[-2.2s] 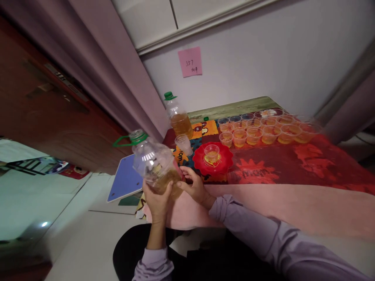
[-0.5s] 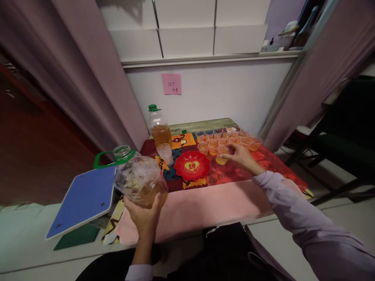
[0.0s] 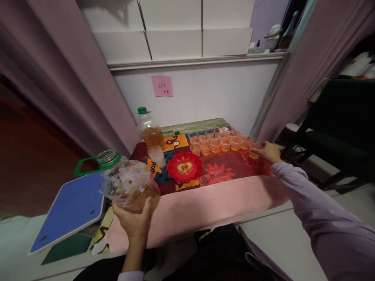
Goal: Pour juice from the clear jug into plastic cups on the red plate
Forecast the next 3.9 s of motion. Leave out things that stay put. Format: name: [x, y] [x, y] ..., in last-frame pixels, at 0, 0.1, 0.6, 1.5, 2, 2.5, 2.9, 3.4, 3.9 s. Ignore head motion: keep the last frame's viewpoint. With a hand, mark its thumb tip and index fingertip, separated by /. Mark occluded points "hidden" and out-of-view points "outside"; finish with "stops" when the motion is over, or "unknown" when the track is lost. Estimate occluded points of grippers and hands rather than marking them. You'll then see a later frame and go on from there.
clear open juice jug with green handle: [129, 184] [128, 184] [131, 184] [135, 184] [135, 187] [134, 188] [133, 188] [131, 192] [130, 193]
small clear plastic cup: hidden hidden hidden [157, 158] [158, 157] [157, 141] [184, 167] stops
left hand: [152, 197]/[118, 195] [152, 197]/[118, 195] [152, 197]/[118, 196] [153, 200]/[119, 199] [152, 200]/[118, 201] [152, 201]/[117, 202] [152, 201]/[115, 202] [151, 202]/[114, 205] [151, 202]/[119, 202]
right hand: [250, 149]/[260, 145] [249, 149]/[259, 145] [242, 142]/[251, 138] [159, 157]/[159, 159] [160, 158]/[160, 158] [160, 146]/[163, 146] [187, 168]/[187, 169] [219, 200]/[220, 184] [219, 203]/[218, 192]

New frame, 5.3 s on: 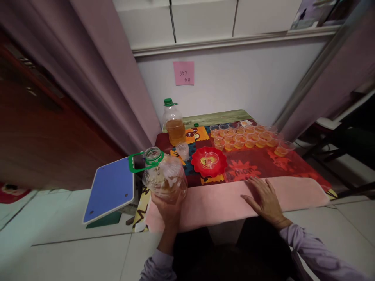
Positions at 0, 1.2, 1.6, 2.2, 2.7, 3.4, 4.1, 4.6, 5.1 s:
clear open juice jug with green handle: [165, 176] [163, 174] [167, 170] [178, 177] [183, 173] [185, 171] [186, 170] [189, 169] [189, 169]
left hand: [183, 190]/[154, 187] [180, 189]/[152, 186] [176, 189]/[151, 179] [172, 198]/[158, 180] [174, 195]/[162, 174] [175, 190]/[167, 168] [177, 187]/[169, 166] [178, 184]/[171, 164] [179, 184]/[172, 164]
right hand: [245, 195]/[247, 179] [210, 181]/[212, 174] [204, 182]/[208, 168] [189, 190]/[184, 181] [190, 184]/[184, 179] [193, 181]/[186, 180] [195, 180]/[188, 182] stops

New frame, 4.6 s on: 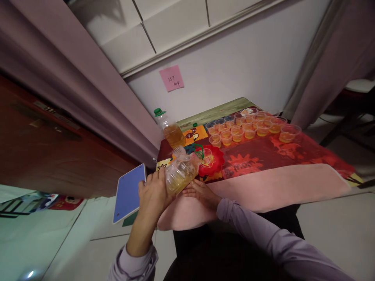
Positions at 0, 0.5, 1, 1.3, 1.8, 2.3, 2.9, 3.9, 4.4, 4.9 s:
clear open juice jug with green handle: [182, 173] [183, 172] [182, 172] [183, 172] [182, 172] [182, 172] [158, 184] stops
small clear plastic cup: [206, 157] [206, 157] [206, 157] [206, 157] [206, 157] [206, 157] [206, 157] [204, 156] [263, 136] [270, 135]
left hand: [173, 188]/[165, 171] [174, 187]/[166, 170] [175, 188]/[165, 171] [174, 188]/[165, 171] [175, 188]/[166, 170] [174, 189]/[164, 172] [171, 194]/[153, 189] stops
right hand: [190, 181]/[186, 185] [190, 181]/[186, 183] [189, 181]/[186, 183] [189, 181]/[186, 184] [190, 181]/[186, 184] [191, 181]/[187, 181] [188, 189]/[186, 193] [203, 162]/[205, 150] [256, 138]/[265, 131] [266, 135]/[276, 128]

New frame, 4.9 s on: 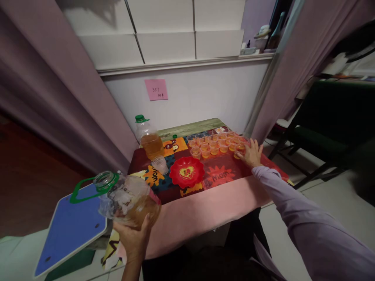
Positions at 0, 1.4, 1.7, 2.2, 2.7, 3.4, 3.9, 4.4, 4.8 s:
clear open juice jug with green handle: [129, 201] [136, 200] [135, 200] [136, 199] [135, 198] [134, 201] [131, 201] [153, 190] [156, 187]
small clear plastic cup: hidden [161, 167] [162, 167] [163, 160] [184, 170] [190, 170] stops
left hand: [151, 213]/[123, 210] [151, 216]/[122, 214] [152, 216]/[122, 214] [153, 216]/[122, 213] [153, 215]/[122, 212] [152, 214]/[121, 212] [148, 214]/[121, 210] [158, 211]/[131, 195] [154, 209]/[132, 191]
right hand: [237, 152]/[244, 146] [162, 168]/[160, 169] [165, 166]/[163, 165] [165, 164]/[166, 162] [188, 170]/[187, 169] [172, 188]/[172, 177] [149, 218]/[152, 194] [153, 213]/[148, 206] [155, 212]/[148, 206]

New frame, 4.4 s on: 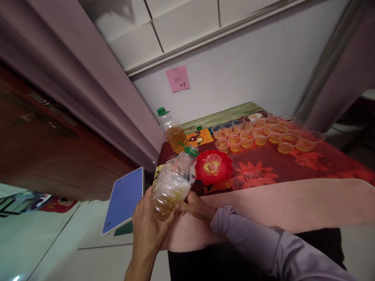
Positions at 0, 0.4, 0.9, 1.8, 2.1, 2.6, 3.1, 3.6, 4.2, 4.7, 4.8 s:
clear open juice jug with green handle: [174, 183] [177, 180] [180, 179] [182, 177] stops
left hand: [178, 206]/[154, 185] [174, 203]/[154, 182] [172, 202]/[160, 177] [175, 198]/[162, 175] [174, 199]/[163, 175] [173, 197]/[163, 175] [173, 197]/[164, 173] stops
right hand: [172, 207]/[171, 198] [174, 206]/[170, 197] [173, 206]/[170, 194] [173, 204]/[171, 194] [174, 203]/[170, 193] [174, 202]/[170, 193] stops

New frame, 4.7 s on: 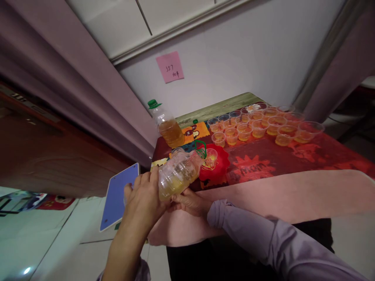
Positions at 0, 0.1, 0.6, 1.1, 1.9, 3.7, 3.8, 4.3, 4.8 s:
clear open juice jug with green handle: [179, 173] [179, 173] [179, 173] [179, 173] [179, 173] [154, 183] [156, 182] [158, 178] [156, 177]
right hand: [169, 198]/[166, 192] [169, 198]/[166, 192] [169, 199]/[167, 194] [169, 199]/[166, 192] [170, 199]/[166, 192] [178, 192]/[179, 183] [180, 194]/[180, 186] [206, 160]/[214, 146] [202, 161]/[211, 150]

